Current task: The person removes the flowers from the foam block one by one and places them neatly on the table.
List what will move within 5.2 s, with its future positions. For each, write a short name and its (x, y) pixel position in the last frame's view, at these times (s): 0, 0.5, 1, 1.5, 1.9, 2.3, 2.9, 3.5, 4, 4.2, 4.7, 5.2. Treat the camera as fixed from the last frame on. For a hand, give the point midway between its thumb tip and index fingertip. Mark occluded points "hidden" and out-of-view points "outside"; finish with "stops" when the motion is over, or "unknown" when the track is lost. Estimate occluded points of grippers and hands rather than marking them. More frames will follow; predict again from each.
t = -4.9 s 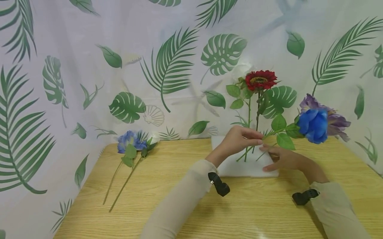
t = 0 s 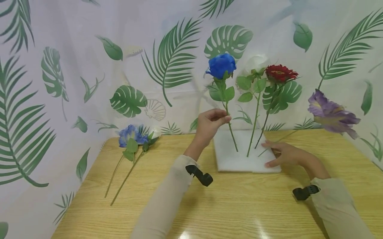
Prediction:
blue rose: (221, 66) (220, 68) (212, 72) (191, 80) (180, 94) (174, 109) (168, 120) (169, 131) (168, 132) (167, 132) stops
left hand: (232, 117) (223, 118) (206, 119) (186, 123) (173, 132) (167, 140) (162, 148) (162, 153) (161, 154) (160, 155) (160, 158) (161, 159)

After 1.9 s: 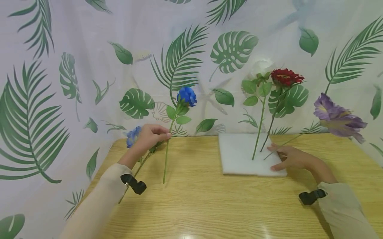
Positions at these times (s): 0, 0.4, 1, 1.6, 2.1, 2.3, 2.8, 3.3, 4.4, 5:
blue rose: (187, 97) (180, 111) (174, 122) (175, 133) (174, 133) (173, 134) stops
left hand: (179, 133) (173, 142) (168, 150) (168, 154) (167, 156) (166, 156) (166, 159) (167, 160) (169, 159) (165, 159)

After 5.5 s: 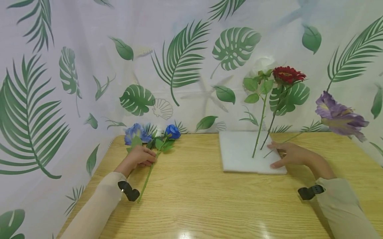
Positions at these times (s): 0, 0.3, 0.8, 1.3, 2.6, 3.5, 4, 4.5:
white rose: (264, 66) (264, 66) (264, 66) (264, 66) (264, 66) (262, 66) (262, 64) (252, 65)
left hand: (166, 155) (166, 154) (170, 143) (191, 131) (261, 133) stops

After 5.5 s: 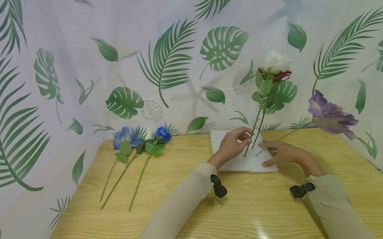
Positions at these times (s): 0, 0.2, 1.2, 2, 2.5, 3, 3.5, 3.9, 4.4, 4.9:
white rose: (276, 62) (264, 61) (238, 45) (171, 67) (164, 92) (170, 106) (175, 119) (175, 125) (179, 129) (174, 128)
left hand: (253, 135) (252, 134) (227, 128) (188, 142) (175, 159) (173, 169) (173, 174) (172, 176) (172, 182) (167, 179)

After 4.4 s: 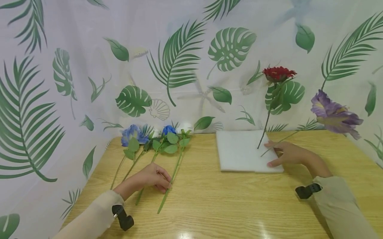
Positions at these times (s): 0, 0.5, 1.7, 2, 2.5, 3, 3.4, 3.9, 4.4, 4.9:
left hand: (178, 179) (173, 176) (175, 177) (175, 177) (171, 176) (174, 178) (174, 177) (174, 174) (181, 162) (211, 142)

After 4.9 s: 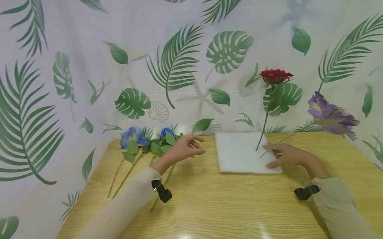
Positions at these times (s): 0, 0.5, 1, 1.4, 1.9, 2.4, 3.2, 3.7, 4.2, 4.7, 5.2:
purple iris: (332, 116) (332, 116) (332, 116) (332, 116) (328, 112) (311, 89) (296, 89) (299, 103) (292, 117) (242, 92) (215, 88)
left hand: (210, 144) (249, 135) (277, 134) (283, 138) (280, 137) (278, 129) (264, 128) (254, 129) (245, 131) (221, 127) (206, 128)

